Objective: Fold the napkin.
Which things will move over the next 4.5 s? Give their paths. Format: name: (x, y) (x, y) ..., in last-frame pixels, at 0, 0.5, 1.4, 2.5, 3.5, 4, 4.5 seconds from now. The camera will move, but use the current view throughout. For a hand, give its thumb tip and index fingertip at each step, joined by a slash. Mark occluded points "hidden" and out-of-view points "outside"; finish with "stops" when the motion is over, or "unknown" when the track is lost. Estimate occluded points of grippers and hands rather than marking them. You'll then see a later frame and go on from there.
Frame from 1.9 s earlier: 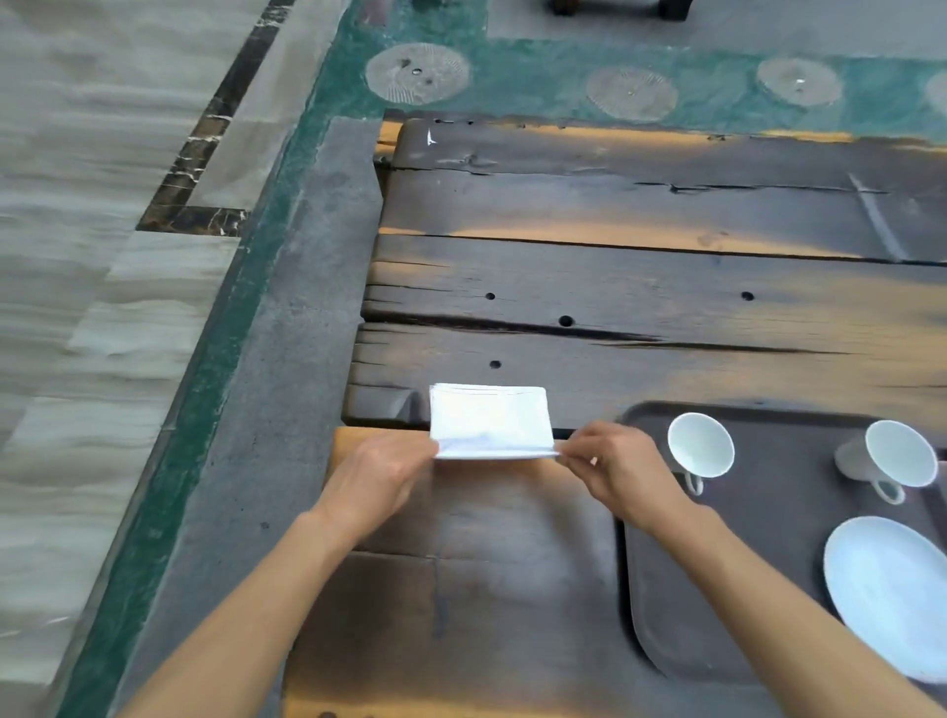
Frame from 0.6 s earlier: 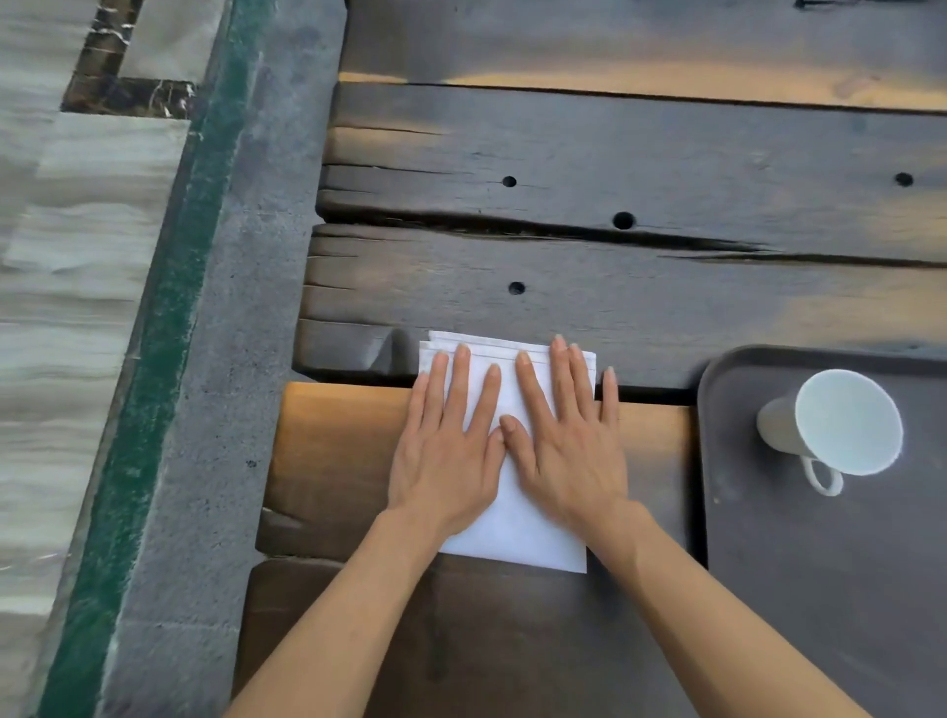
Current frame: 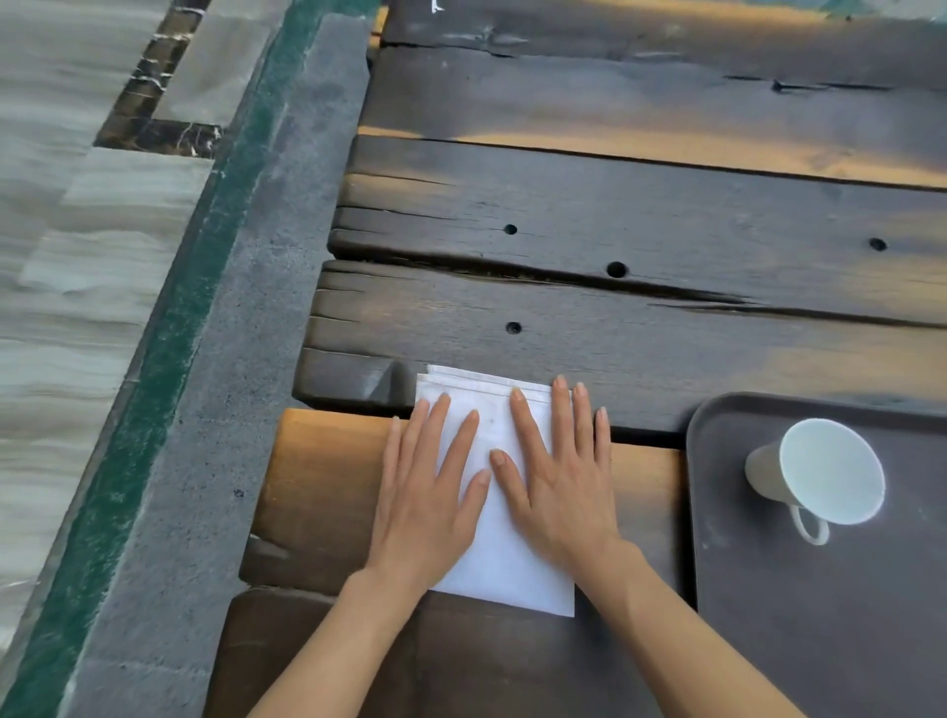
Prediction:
white cloth napkin: (493, 491) (489, 489) (481, 468) (503, 410) (501, 434) (507, 464) (517, 320)
left hand: (480, 470)/(467, 416) (466, 632)/(429, 605) (378, 461)/(377, 467) (444, 326)/(435, 323) (405, 395)/(415, 378) (416, 412)/(413, 408) (409, 347)/(403, 335)
right hand: (502, 452)/(525, 399) (499, 386)/(512, 364) (521, 392)/(538, 386) (577, 353)/(603, 350) (598, 410)/(593, 392) (594, 402)/(598, 395) (634, 347)/(630, 335)

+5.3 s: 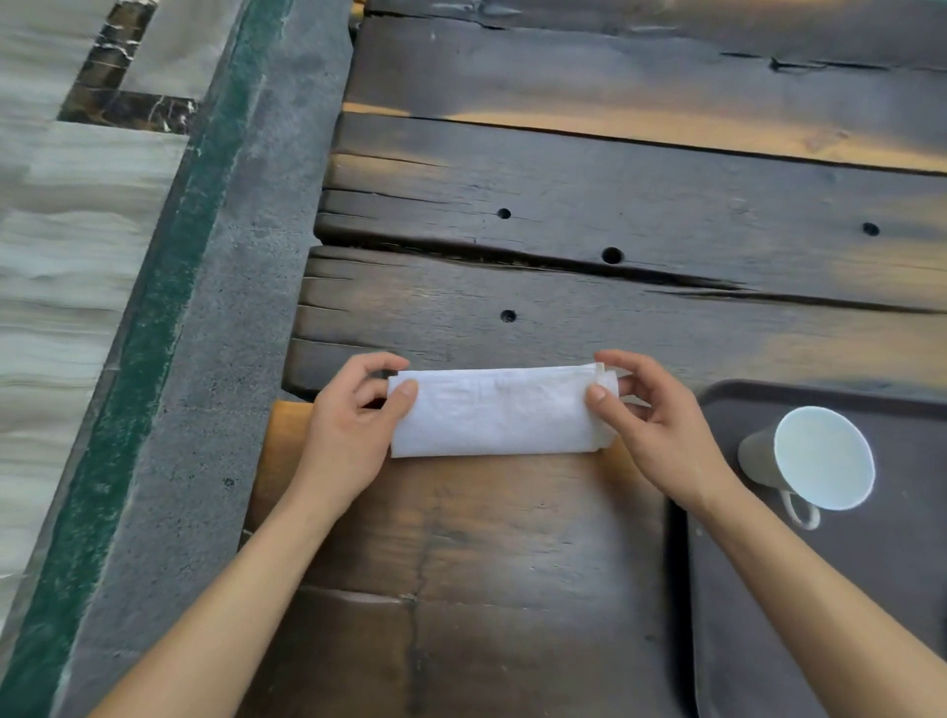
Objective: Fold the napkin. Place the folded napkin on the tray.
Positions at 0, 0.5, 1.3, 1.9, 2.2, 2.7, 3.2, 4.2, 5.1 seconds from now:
white cloth napkin: (502, 412) (498, 408) (498, 402) (497, 401) (501, 407) (486, 410) (491, 410) (569, 520) (860, 603)
left hand: (408, 386)/(406, 370) (415, 385)/(402, 358) (415, 372)/(404, 353) (490, 426)/(486, 370) (474, 414)/(453, 357) (462, 413)/(435, 353) (465, 407)/(443, 352) (512, 522)/(522, 518) (812, 677)/(837, 655)
right hand: (590, 391)/(595, 356) (577, 392)/(588, 363) (586, 381)/(598, 357) (475, 417)/(495, 356) (528, 405)/(550, 350) (527, 408)/(549, 351) (537, 412)/(550, 362) (699, 535)/(679, 524) outside

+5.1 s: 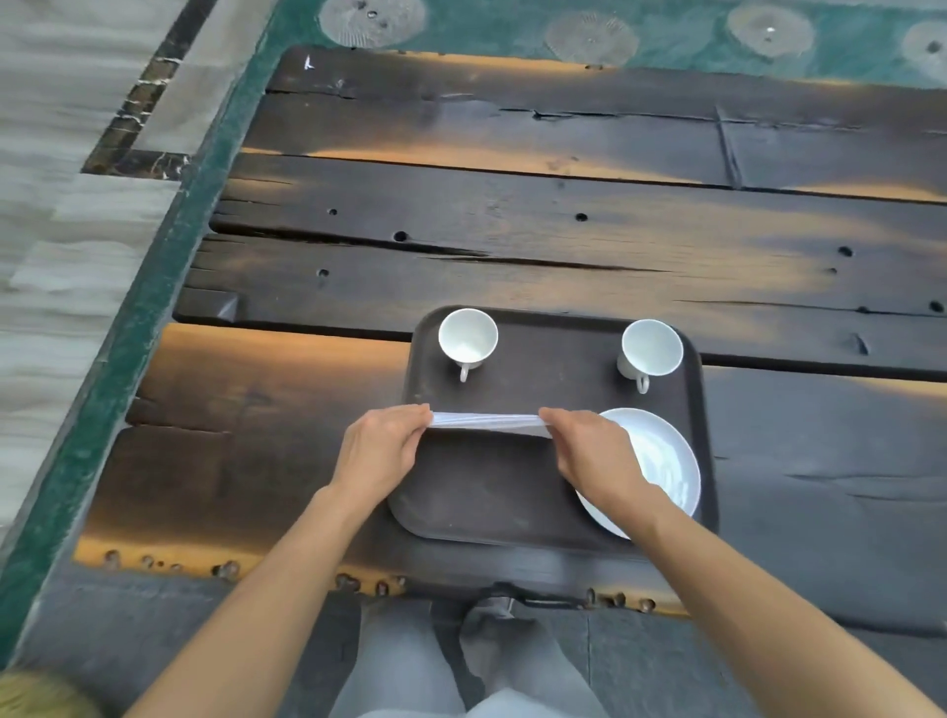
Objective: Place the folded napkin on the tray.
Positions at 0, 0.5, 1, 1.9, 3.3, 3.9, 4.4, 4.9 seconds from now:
white cloth napkin: (490, 423) (485, 458) (486, 462) stops
white cup with handle: (468, 339) (468, 339) (468, 339) (467, 338) (528, 343) stops
left hand: (412, 437)/(424, 423) (383, 494)/(406, 492) (455, 469)/(464, 425) (443, 344)/(447, 318) (504, 353)/(504, 331) (492, 342)/(495, 324) (619, 348)/(615, 322) (630, 363)/(631, 340)
right hand: (566, 437)/(550, 423) (553, 492)/(552, 502) (533, 511)/(532, 508) (451, 370)/(488, 313) (521, 378)/(549, 320) (548, 385)/(579, 327) (660, 366)/(705, 316) (640, 388)/(659, 338)

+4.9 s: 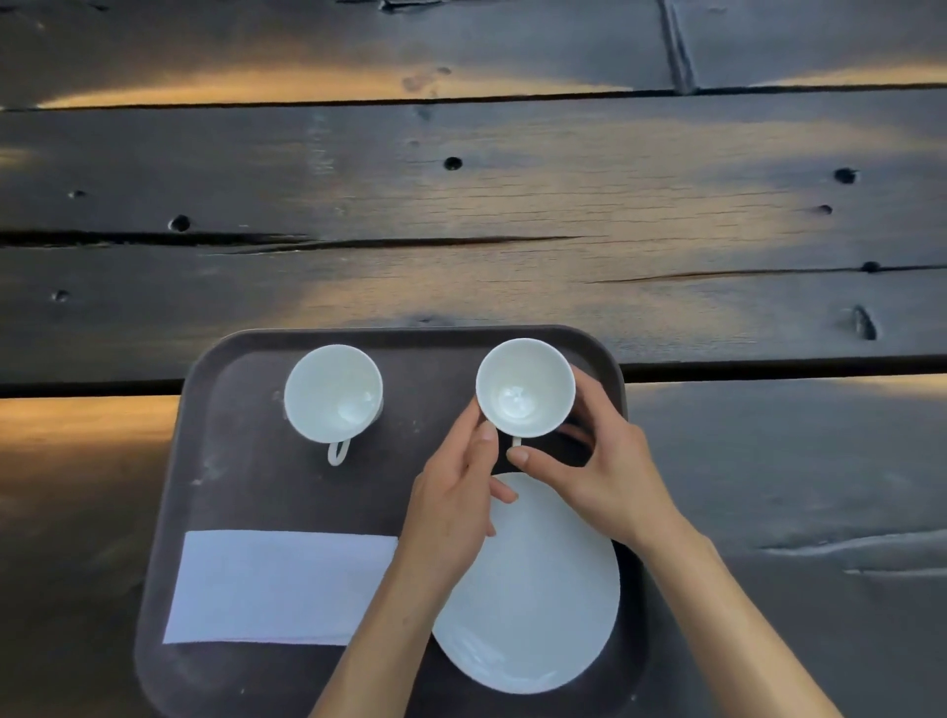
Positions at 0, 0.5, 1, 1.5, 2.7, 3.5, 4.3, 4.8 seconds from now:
white cloth napkin: (296, 588) (296, 588) (296, 588) (296, 588) (293, 589) (307, 563) (298, 574) (293, 575)
white cup with handle: (333, 397) (333, 397) (333, 397) (336, 397) (351, 392) stops
white cup with handle: (525, 389) (480, 394) (469, 400) stops
left hand: (488, 425)/(493, 379) (450, 438)/(441, 385) (330, 480)/(304, 502) (351, 473)/(308, 353) (204, 546)/(225, 525) (228, 658)/(226, 614) (173, 639)/(194, 612) (179, 622)/(182, 622)
right hand: (514, 457)/(545, 367) (458, 461)/(497, 367) (442, 471)/(485, 369) (434, 466)/(472, 370) (371, 566)/(364, 533) (415, 652)/(409, 605) (428, 631)/(405, 606) (425, 641)/(412, 611)

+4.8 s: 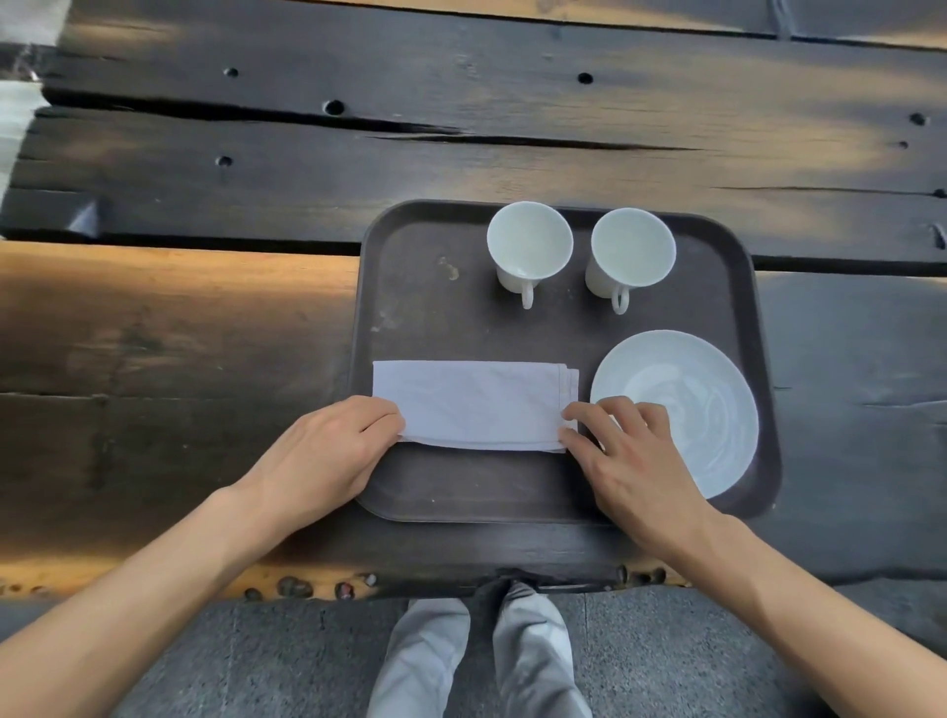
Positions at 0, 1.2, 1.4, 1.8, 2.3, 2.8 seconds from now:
left hand: (381, 434)/(384, 434) (365, 453)/(385, 436) (379, 451)/(376, 452) (441, 422)/(440, 352) (448, 422)/(429, 362) (448, 418)/(429, 358)
right hand: (616, 443)/(583, 436) (596, 442)/(562, 429) (565, 449)/(567, 449) (397, 403)/(420, 343) (479, 403)/(509, 350) (480, 408)/(509, 352)

